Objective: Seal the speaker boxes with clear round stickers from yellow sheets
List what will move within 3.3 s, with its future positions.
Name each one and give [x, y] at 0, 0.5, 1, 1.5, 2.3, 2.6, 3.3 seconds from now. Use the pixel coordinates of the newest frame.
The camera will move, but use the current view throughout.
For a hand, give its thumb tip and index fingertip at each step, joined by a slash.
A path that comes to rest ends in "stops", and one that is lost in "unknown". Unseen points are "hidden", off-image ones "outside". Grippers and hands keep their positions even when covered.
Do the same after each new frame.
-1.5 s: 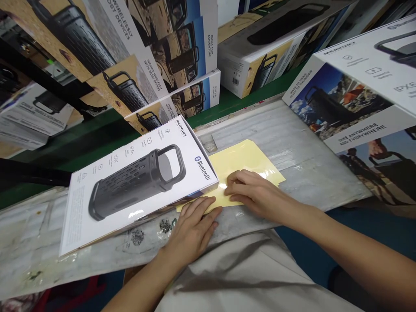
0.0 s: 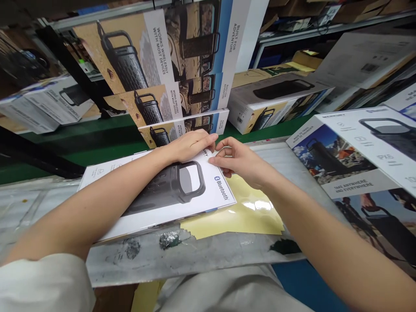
white speaker box: [162, 191] [160, 193] [159, 193] [161, 192] [164, 191] [164, 190] [164, 204]
clear round sticker: [211, 155] [220, 157] [218, 153] [216, 154] [218, 156] [219, 158] hidden
left hand: [219, 135]/[212, 153] [222, 163]/[214, 161] [218, 130]/[212, 157] [220, 131]/[213, 157] [228, 137]/[215, 159] [228, 137]/[216, 159] [235, 171]/[235, 159]
right hand: [205, 161]/[218, 151] [216, 156]/[228, 152] [216, 151]/[227, 146] [212, 156]/[222, 152] [213, 160]/[223, 153] [217, 160]/[224, 163] [257, 221]/[249, 224]

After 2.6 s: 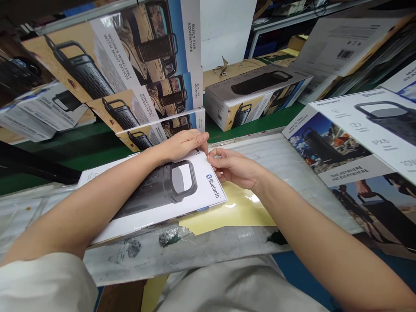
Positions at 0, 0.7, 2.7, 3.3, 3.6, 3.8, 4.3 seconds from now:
white speaker box: [155, 192] [154, 206] [154, 206] [153, 198] [153, 195] [154, 195] [158, 195]
clear round sticker: hidden hidden hidden [45, 213] [57, 210] [54, 207] [41, 202]
left hand: [213, 136]/[207, 157] [223, 169]/[225, 156] outside [66, 231]/[73, 211] [72, 225]/[77, 208] [74, 225]/[80, 207] [83, 225]/[85, 208]
right hand: [204, 159]/[215, 161] [251, 216]/[243, 219] unknown

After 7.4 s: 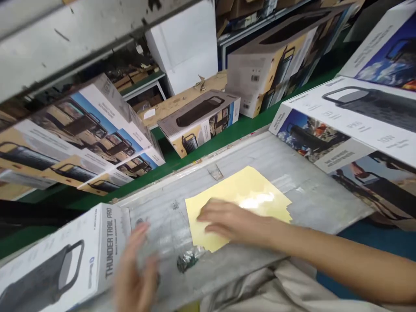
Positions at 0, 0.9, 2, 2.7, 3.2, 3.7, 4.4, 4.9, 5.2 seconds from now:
stack of yellow sticker sheets: [237, 206] [238, 205] [255, 191] stops
clear round sticker: hidden hidden [248, 143] [222, 106] [212, 113] hidden hidden hidden hidden
left hand: [186, 236]/[184, 220] [213, 206]/[212, 199] [229, 145]/[229, 145] [214, 115]/[214, 110] [212, 115]/[210, 113] [222, 121]/[220, 115] [255, 173]/[252, 165] [258, 167]/[260, 167] [262, 166]/[262, 169]
right hand: [205, 233]/[197, 229] [219, 199]/[221, 205] [248, 138]/[249, 141] [225, 105]/[221, 103] [216, 111]/[211, 108] [223, 113]/[222, 111] [259, 161]/[261, 167] [266, 157]/[267, 163] [271, 150]/[276, 153]

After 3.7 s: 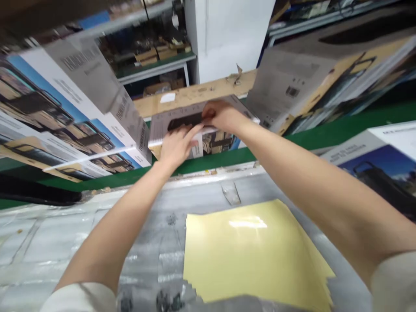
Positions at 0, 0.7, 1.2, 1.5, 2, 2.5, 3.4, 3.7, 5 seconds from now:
white speaker box: [202, 130] [202, 130] [202, 130] [202, 130] [199, 133] [197, 131] [191, 132] [190, 126] [217, 129]
clear round sticker: hidden hidden hidden hidden [204, 146] [111, 113] hidden hidden hidden
left hand: [196, 141]/[198, 128] [223, 274]/[222, 254] [227, 274]/[234, 273] [230, 289]/[232, 293] [130, 123]/[130, 122] [122, 122]/[122, 121] [133, 122]/[129, 119] [150, 128]/[148, 121] [317, 255]/[320, 253]
right hand: [204, 124]/[203, 121] [236, 259]/[238, 272] [251, 265]/[250, 279] [264, 278]/[277, 287] [194, 128]/[199, 122] [111, 114]/[111, 108] [132, 121]/[128, 126] [185, 135]/[176, 137] [368, 236]/[355, 252]

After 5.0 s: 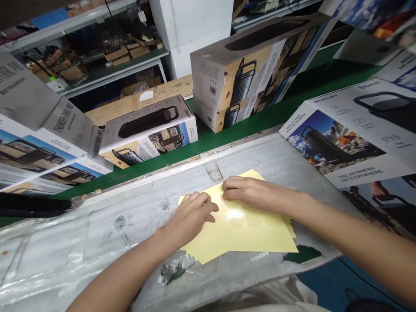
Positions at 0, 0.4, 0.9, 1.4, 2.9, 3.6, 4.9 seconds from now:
white speaker box: [148, 132] [148, 132] [148, 132] [148, 132] [143, 141] [139, 135] [120, 142]
clear round sticker: hidden hidden hidden [234, 167] [131, 115] hidden hidden
left hand: [212, 214]/[215, 212] [214, 213]/[223, 206] [218, 214]/[224, 211] [166, 137]/[173, 135] [127, 116]/[131, 116] [188, 157]/[190, 152] [173, 116]/[158, 108]
right hand: [232, 193]/[228, 206] [241, 194]/[230, 205] [239, 197]/[238, 205] [224, 156]/[228, 158] [130, 121]/[131, 113] [243, 199]/[237, 202] unknown

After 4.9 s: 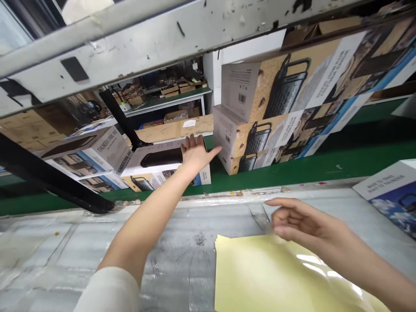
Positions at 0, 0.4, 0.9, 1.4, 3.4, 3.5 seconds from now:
white speaker box: [166, 165] [152, 167] [148, 167] [149, 167] [152, 162] hidden
clear round sticker: hidden [191, 162] [182, 147] [183, 147] hidden hidden
left hand: [217, 150]/[203, 140] [191, 153]/[181, 146] [184, 153]/[175, 146] [184, 154]/[175, 146] [168, 166]/[165, 155] unknown

